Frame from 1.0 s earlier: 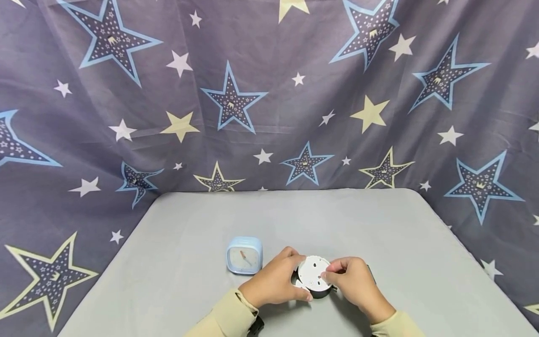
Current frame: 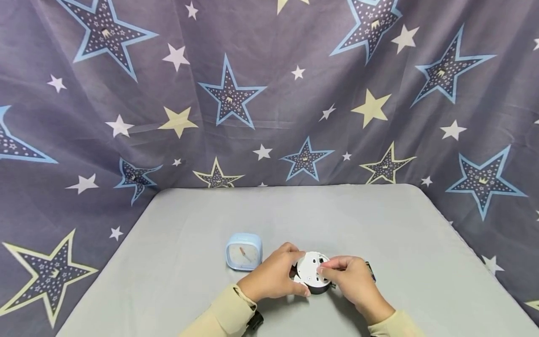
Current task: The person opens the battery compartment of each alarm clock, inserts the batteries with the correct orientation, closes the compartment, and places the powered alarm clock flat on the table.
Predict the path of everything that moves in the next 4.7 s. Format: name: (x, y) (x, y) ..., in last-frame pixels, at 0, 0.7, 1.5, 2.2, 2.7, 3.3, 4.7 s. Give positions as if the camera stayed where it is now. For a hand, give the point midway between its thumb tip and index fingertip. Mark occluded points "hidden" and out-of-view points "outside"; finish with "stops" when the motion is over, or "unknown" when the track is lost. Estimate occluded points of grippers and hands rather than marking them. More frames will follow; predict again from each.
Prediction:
white battery cover: (324, 268) (326, 266) (325, 265) (324, 263) (323, 263) hidden (342, 248)
right hand: (313, 269) (318, 263) (315, 264) (318, 264) (318, 264) (328, 249) (339, 250)

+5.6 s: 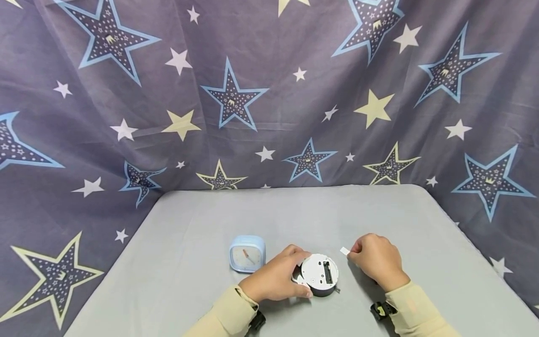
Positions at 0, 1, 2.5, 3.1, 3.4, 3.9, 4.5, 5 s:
black battery: hidden (375, 275) (359, 245) (353, 240) (348, 240) (335, 253) (330, 259) (326, 267)
right hand: (344, 254) (362, 258) (345, 244) (342, 239) (335, 239) (329, 249) (325, 256) (322, 268)

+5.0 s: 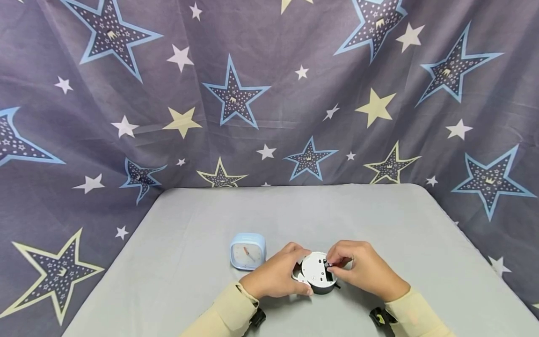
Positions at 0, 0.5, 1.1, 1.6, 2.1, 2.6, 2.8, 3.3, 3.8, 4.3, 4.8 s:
right hand: (322, 266) (322, 269) (321, 274) (321, 275) (321, 275) (319, 274) (320, 274) (320, 273) (321, 273) (321, 271) (346, 237)

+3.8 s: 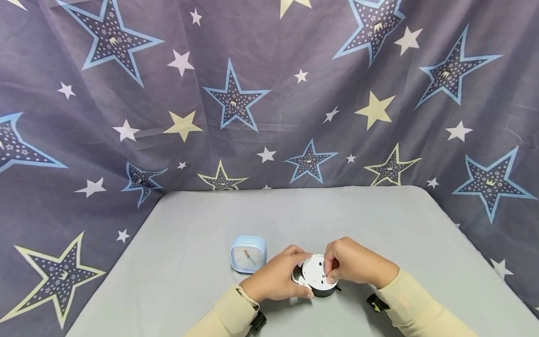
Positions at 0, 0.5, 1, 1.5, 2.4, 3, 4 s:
white battery cover: hidden hidden (351, 255) (348, 252) (337, 259) (330, 264) (329, 270)
right hand: (321, 276) (321, 273) (346, 239) (342, 253) (332, 256) (326, 262) (325, 264)

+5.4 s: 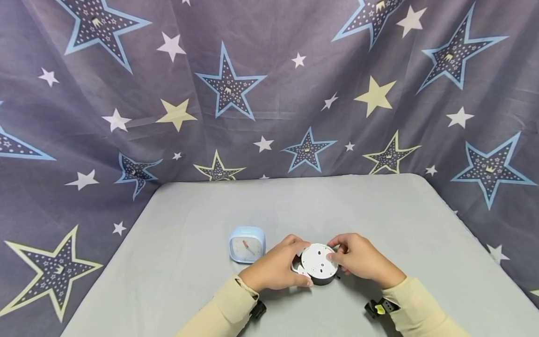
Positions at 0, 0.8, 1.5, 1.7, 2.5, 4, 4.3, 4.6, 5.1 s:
left hand: (305, 262) (305, 263) (305, 264) (305, 265) (305, 265) (287, 268) (291, 259) (299, 253) unknown
right hand: (321, 251) (321, 255) (321, 257) (321, 257) (322, 256) (332, 242) stops

